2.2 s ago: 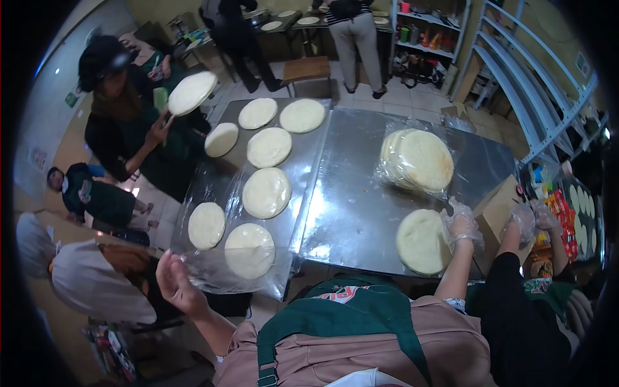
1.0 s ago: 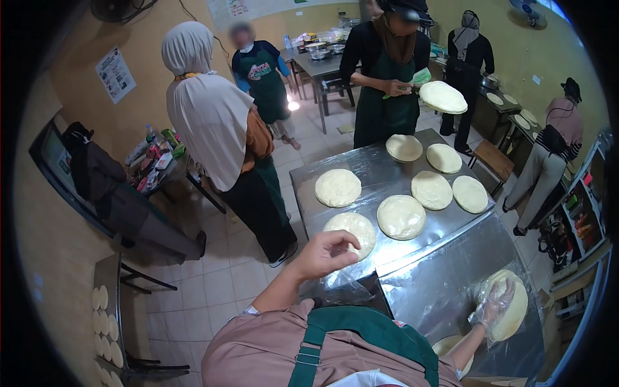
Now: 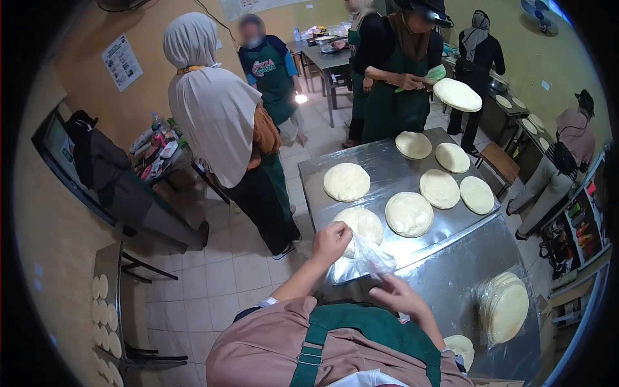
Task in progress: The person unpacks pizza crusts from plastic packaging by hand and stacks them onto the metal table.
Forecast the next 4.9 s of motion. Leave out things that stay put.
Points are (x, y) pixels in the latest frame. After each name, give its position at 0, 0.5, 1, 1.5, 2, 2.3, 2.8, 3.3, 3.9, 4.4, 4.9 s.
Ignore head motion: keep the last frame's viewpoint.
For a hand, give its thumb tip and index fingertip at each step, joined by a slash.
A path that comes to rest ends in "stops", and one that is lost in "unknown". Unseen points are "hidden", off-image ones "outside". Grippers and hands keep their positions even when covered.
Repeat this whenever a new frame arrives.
round pizza crust: (509, 310) (509, 310) (509, 310) (508, 302) (443, 278) (387, 274) (349, 265) (275, 250) (243, 248) (226, 265) (230, 259)
clear plastic bag: (506, 309) (506, 309) (506, 309) (507, 302) (443, 276) (391, 271) (351, 259) (281, 245) (250, 245) (235, 271) (237, 266)
left hand: (352, 234)/(349, 234) (396, 278)/(394, 275) (368, 258)/(364, 257) (368, 260)/(366, 258) (364, 262)/(383, 242) (336, 272)/(367, 257) (321, 263)/(332, 246) (250, 255)/(261, 235) (224, 249)/(233, 233) (233, 265)/(241, 254) (232, 264)/(241, 253)
right hand: (377, 286)/(375, 268) (408, 272)/(410, 260) (501, 304)/(516, 294) (510, 301)/(514, 296) (480, 259)/(483, 244) (451, 235)/(439, 232) (399, 238)/(404, 238) (321, 221)/(324, 225) (285, 223)/(289, 221) (224, 254)/(218, 242) (234, 253)/(230, 247)

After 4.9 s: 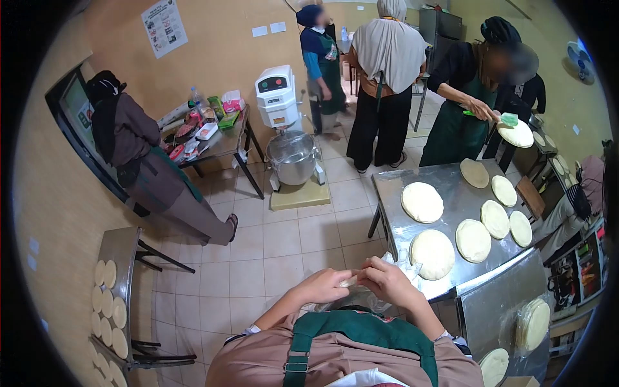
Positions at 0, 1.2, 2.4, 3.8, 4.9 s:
round pizza crust: (352, 289) (347, 277) (340, 270) (327, 283) (344, 273)
clear plastic bag: (353, 295) (352, 277) (339, 271) (324, 286) (347, 278)
left hand: (346, 292)/(353, 279) (341, 282)/(349, 266) (320, 265)/(319, 262) (324, 260)/(321, 266) (348, 279)/(347, 286)
right hand: (363, 284)/(361, 277) (364, 268)/(378, 252) (354, 264)/(352, 272) (339, 284)/(337, 278) (358, 270)/(362, 266)

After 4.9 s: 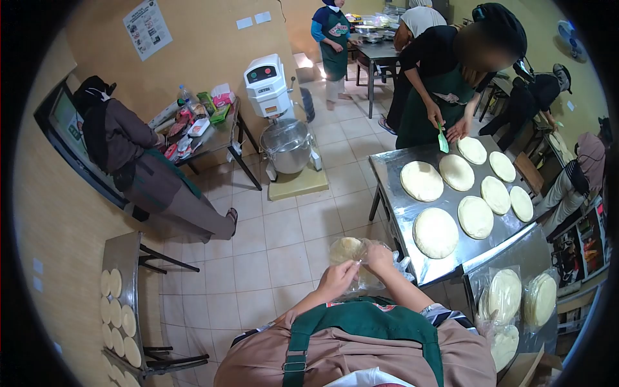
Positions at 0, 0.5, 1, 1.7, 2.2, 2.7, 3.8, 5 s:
round pizza crust: (350, 257) (370, 237) (377, 242) (361, 239) (348, 260) (365, 268) (453, 287) (510, 359)
clear plastic bag: (354, 263) (373, 247) (383, 248) (361, 251) (344, 254) (326, 249) (366, 239) (458, 224)
clear plastic bag: (500, 295) (500, 295) (500, 295) (500, 295) (500, 295) (500, 295) (500, 295) (484, 303)
left hand: (355, 263)/(354, 271) (334, 265)/(335, 259) (286, 245)/(278, 243) (301, 212)/(309, 217) (275, 216)/(288, 221) (226, 211)/(243, 218) (337, 189)/(330, 197) (443, 203)/(435, 203)
right hand: (364, 254)/(367, 249) (374, 239)/(381, 228) (398, 250)/(406, 232) (395, 263)/(397, 247) (371, 284)/(369, 258) (393, 289)/(391, 263) (453, 299)/(456, 294) (508, 325)/(504, 328)

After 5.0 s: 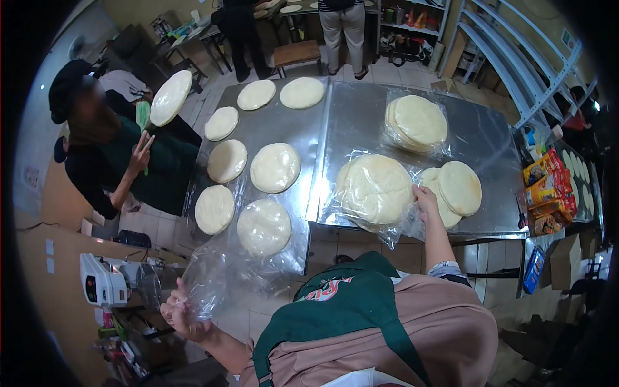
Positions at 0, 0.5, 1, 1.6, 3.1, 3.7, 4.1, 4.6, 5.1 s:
round pizza crust: (377, 188) (338, 164) (252, 267) (222, 324) outside (226, 382) (240, 383) (247, 371) (216, 361)
clear plastic bag: (215, 281) (281, 278) hidden hidden hidden hidden hidden hidden hidden
clear plastic bag: (374, 191) (338, 173) (261, 269) (232, 321) (250, 381) (238, 376) (248, 371) (254, 363) (237, 353)
left hand: (179, 306)/(178, 313) (247, 274)/(234, 247) (250, 297)/(257, 275) (248, 360)/(234, 339) (231, 368)/(249, 368) (230, 376)/(240, 380) (252, 373)/(262, 378) (277, 379)/(280, 383) (252, 365)/(252, 367)
right hand: (413, 186)/(414, 189) (367, 165)/(369, 163) (301, 290)/(288, 284) (252, 290)/(248, 277) outside/(259, 386) (252, 373)/(255, 370) (250, 367)/(249, 360) (257, 348)/(252, 332) (234, 352)/(230, 343)

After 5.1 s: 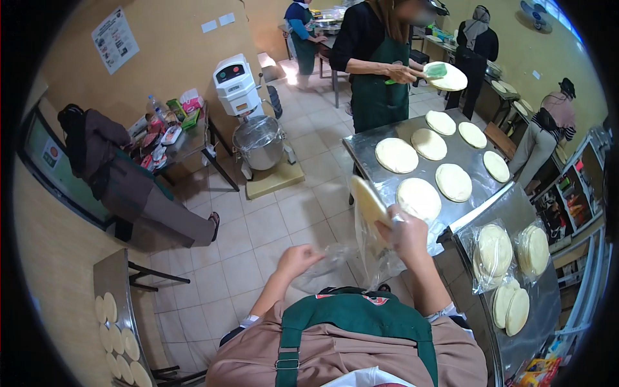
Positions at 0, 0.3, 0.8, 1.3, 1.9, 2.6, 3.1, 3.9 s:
round pizza crust: (372, 213) (375, 224) (369, 241) (407, 256) (525, 301) (531, 312) stops
round pizza crust: (536, 250) (536, 250) (536, 250) (536, 250) (536, 250) (536, 250) (553, 237) (462, 259)
clear plastic bag: (375, 230) (372, 227) (359, 241) (394, 218) (467, 206) (510, 287) (481, 284) hidden
clear plastic bag: (533, 251) (533, 251) (533, 251) (533, 251) (533, 251) (533, 251) (556, 234) (465, 263)
left hand: (322, 258)/(312, 259) (272, 254)/(263, 252) (316, 228)/(318, 211) (339, 199)/(337, 205) (448, 196)/(440, 202) (497, 305)/(497, 297) (488, 246)/(485, 247) (467, 249)/(478, 254)
right hand: (380, 227)/(391, 218) (404, 240)/(416, 230) (394, 262)/(402, 247) (429, 283)/(428, 269) (528, 319)/(529, 316) (530, 281)/(527, 282) (560, 258)/(559, 257) (516, 276)/(513, 264)

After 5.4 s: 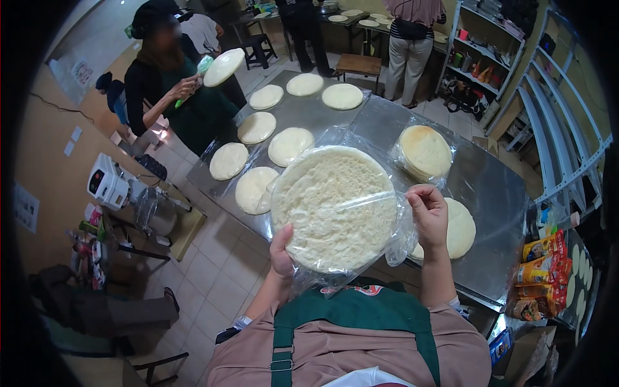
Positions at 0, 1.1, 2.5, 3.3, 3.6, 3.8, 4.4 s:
round pizza crust: (334, 209) (321, 213) (276, 211) (319, 224) (361, 252) (348, 257) (346, 243)
clear plastic bag: (337, 213) (326, 218) (277, 219) (317, 233) (347, 258) (333, 258) (318, 250)
left hand: (288, 226)/(306, 209) (281, 216)/(300, 204) (237, 245)/(251, 221) (282, 286)/(289, 251) (260, 310)/(316, 253) (313, 269)/(324, 240) (231, 255)/(257, 239)
right hand: (411, 198)/(413, 194) (340, 254)/(336, 242) (333, 245)/(324, 232) (360, 225)/(355, 204) (397, 229)/(392, 206) (386, 245)/(384, 222) (374, 231)/(371, 210)

